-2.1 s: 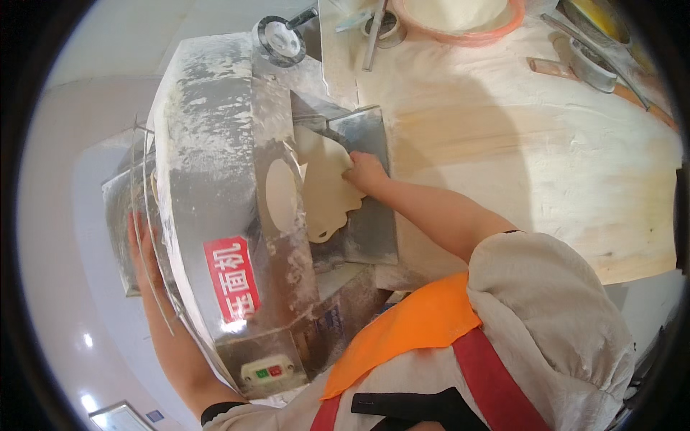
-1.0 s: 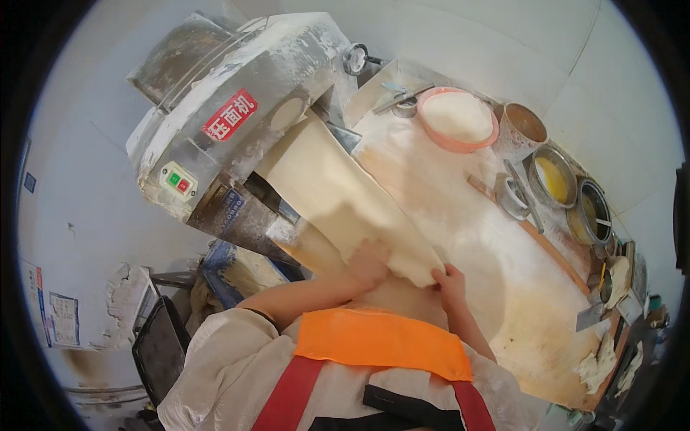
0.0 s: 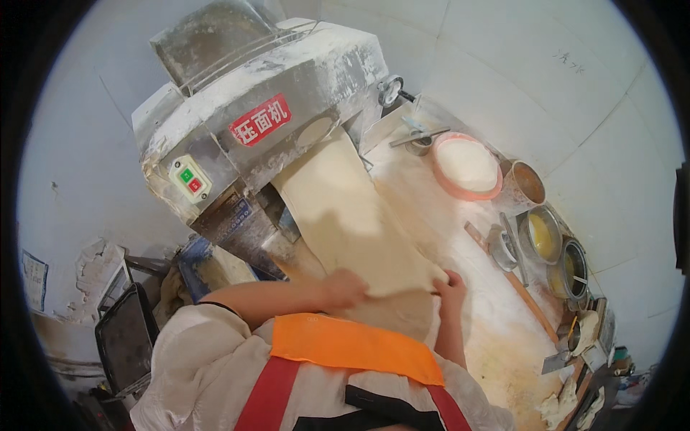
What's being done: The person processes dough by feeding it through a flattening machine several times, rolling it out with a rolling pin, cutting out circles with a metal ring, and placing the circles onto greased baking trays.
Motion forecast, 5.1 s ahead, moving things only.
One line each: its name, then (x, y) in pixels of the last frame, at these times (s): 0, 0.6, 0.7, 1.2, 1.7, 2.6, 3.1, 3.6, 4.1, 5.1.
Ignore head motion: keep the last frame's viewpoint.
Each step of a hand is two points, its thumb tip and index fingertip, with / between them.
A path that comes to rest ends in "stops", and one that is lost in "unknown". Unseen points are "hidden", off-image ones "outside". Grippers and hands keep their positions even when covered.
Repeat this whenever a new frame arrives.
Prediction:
large dough sheet: (354, 224) (334, 204) (332, 207) (368, 240) (359, 230) (402, 243) (398, 200) (232, 21) (240, 48) (298, 168)
left hand: (360, 297)/(355, 294) (326, 242)/(311, 213) (332, 260)/(325, 234) (382, 314)/(376, 311) (355, 292)/(358, 263) (373, 245)/(366, 246) (357, 144)/(359, 146) (195, 1)/outside (226, 81)/(232, 53) (223, 65)/(230, 67)
right hand: (437, 281)/(443, 271) (377, 216)/(395, 206) (370, 217)/(386, 210) (464, 261)/(474, 252) (402, 246)/(418, 244) (422, 273)/(434, 280) (471, 214)/(460, 208) (239, 46)/(248, 40) (338, 230)/(342, 231) (298, 169)/(302, 171)

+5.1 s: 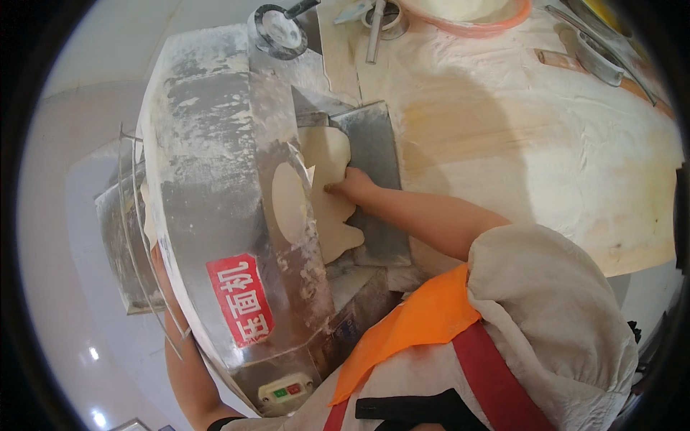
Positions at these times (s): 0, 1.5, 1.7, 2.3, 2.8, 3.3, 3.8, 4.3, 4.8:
large dough sheet: (327, 192) (468, 198) (459, 220) (439, 189) (446, 201) (508, 199) (484, 176) (528, 184) (500, 187)
left hand: (168, 244)/(173, 230) (592, 234)/(584, 238) (504, 236)/(509, 230) (518, 251)/(509, 244) (438, 273)/(411, 265) (519, 288)/(513, 269) (442, 217)/(437, 222) (513, 198)/(489, 162) (505, 197)/(485, 155)
right hand: (329, 190)/(333, 182) (616, 140)/(609, 128) (541, 115)/(515, 82) (559, 138)/(552, 115) (485, 105)/(485, 75) (582, 143)/(579, 111) (521, 119)/(530, 111) (578, 112)/(579, 109) (459, 29)/(448, 22)

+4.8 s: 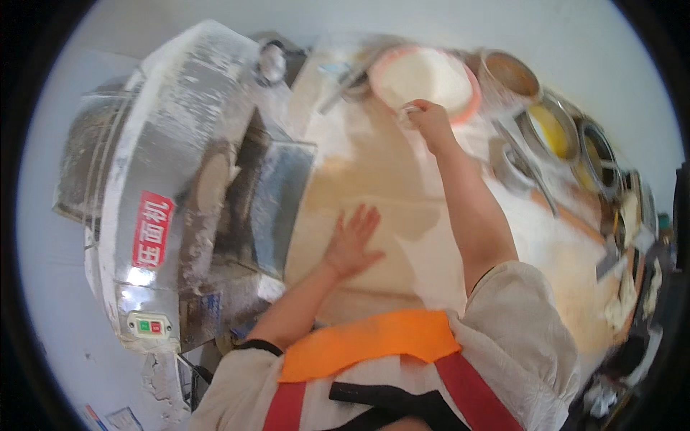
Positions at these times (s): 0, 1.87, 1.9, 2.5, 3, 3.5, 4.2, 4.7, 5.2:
large dough sheet: (379, 246) (113, 145) (116, 143) (111, 136) (110, 129) (244, 194) (273, 193) (301, 202) (347, 211)
left hand: (381, 255)/(377, 216) (92, 177)/(74, 168) (99, 179)/(81, 167) (109, 177)/(96, 149) (109, 164)/(103, 150) (113, 152)/(124, 147) (128, 217)/(114, 179) (379, 265)/(365, 257) (465, 305)/(477, 280)
right hand: (407, 115)/(404, 106) (173, 155)/(175, 150) (198, 151)/(200, 147) (304, 214)/(306, 210) (269, 184)/(270, 180) (255, 190)/(269, 180) (325, 205)/(328, 193) (397, 235)/(395, 223) (411, 194)/(404, 181)

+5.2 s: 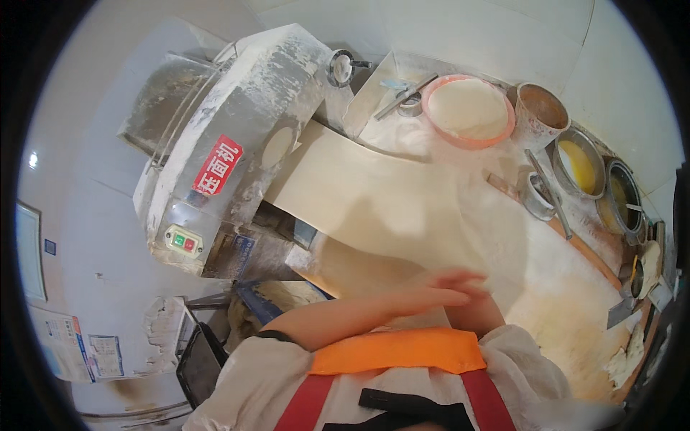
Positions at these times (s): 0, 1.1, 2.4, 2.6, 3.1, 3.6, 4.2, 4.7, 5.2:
large dough sheet: (383, 210) (429, 248) (462, 281) stops
long wooden rolling pin: (561, 228) (561, 228) (561, 228) (565, 237) (539, 255) (465, 276) (521, 319) (567, 233) (567, 233)
metal ring cutter with bar handle: (543, 195) (543, 195) (543, 195) (543, 195) (543, 195) (543, 195) (527, 209) (581, 352) (603, 332)
left hand: (465, 296)/(481, 280) (349, 238)/(351, 235) (189, 248)/(173, 265) (173, 230)/(165, 240) (177, 238)/(161, 243) (443, 241)/(442, 207) (511, 226)/(506, 213) (546, 358)/(546, 348) (593, 328)/(590, 324)
right hand: (439, 200)/(435, 189) (549, 296)/(555, 282) (570, 276)/(576, 266) (553, 235)/(560, 224) (541, 262)/(542, 251) (485, 305)/(495, 285) (547, 330)/(564, 317) (575, 353)/(586, 325) (608, 329)/(612, 310)

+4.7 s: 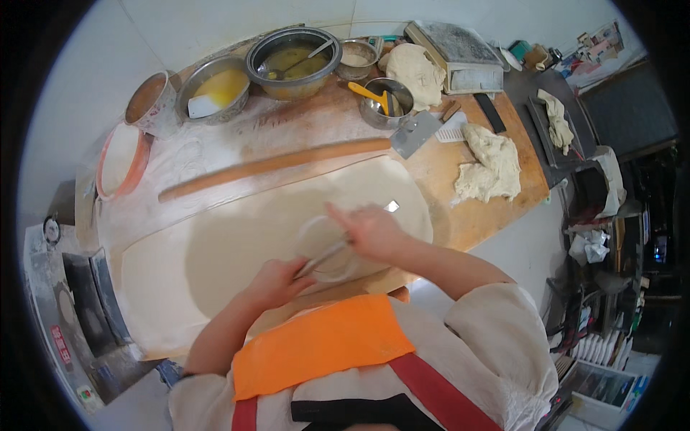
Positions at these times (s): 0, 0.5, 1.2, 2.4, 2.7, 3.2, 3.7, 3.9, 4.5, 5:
large dough sheet: (275, 242) (275, 242) (275, 242) (275, 242) (275, 242) (275, 242) (275, 242) (275, 242) (275, 242) (238, 254)
metal ring cutter with bar handle: (330, 250) (391, 185) (331, 199) (204, 205) (195, 229) (182, 246) (130, 258) (146, 262) (137, 232) (154, 198)
left hand: (311, 281)/(304, 270) (371, 193)/(366, 192) (311, 209)/(307, 207) (199, 244)/(199, 244) (190, 253)/(192, 250) (178, 257)/(178, 255) (130, 278)/(131, 274) (146, 281)/(149, 281) (109, 306)/(98, 300) (202, 323)/(200, 309)
right hand: (354, 243)/(333, 209) (412, 171)/(396, 151) (352, 177)/(329, 159) (225, 199)/(202, 178) (212, 209)/(187, 191) (187, 229)/(172, 218) (138, 240)/(127, 230) (150, 244)/(138, 240) (150, 222)/(137, 204) (191, 273)/(195, 267)

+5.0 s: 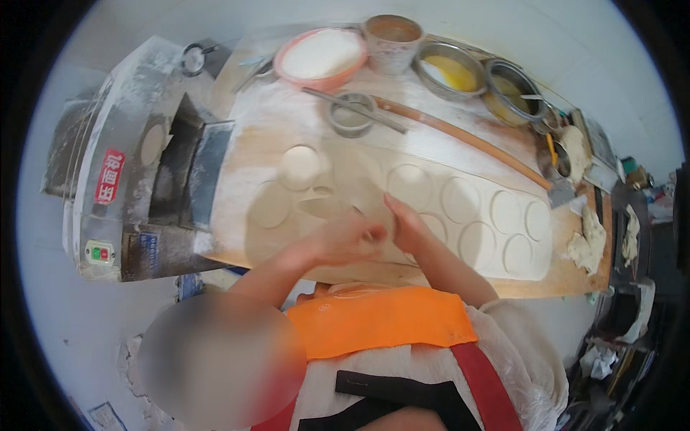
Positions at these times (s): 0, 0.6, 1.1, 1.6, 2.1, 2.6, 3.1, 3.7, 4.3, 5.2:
large dough sheet: (394, 210) (544, 247) (566, 249) (572, 253) stops
round dough circle: (477, 245) (477, 245) (477, 245) (476, 247) (421, 344) outside outside outside outside outside
round dough circle: (517, 254) (517, 254) (517, 254) (517, 254) (521, 325) outside outside outside outside outside
dark brown greased baking tray: hidden hidden hidden hidden (205, 427) (205, 427) outside outside outside outside
left hand: (376, 251)/(377, 237) (423, 258)/(418, 236) (445, 244)/(444, 216) (469, 244)/(469, 237) (510, 210)/(519, 194) (465, 399)/(463, 391) outside outside outside outside
right hand: (386, 199)/(375, 197) (627, 250)/(624, 247) (536, 239)/(534, 235) (502, 287)/(516, 275) (440, 410)/(443, 408) outside outside outside outside outside

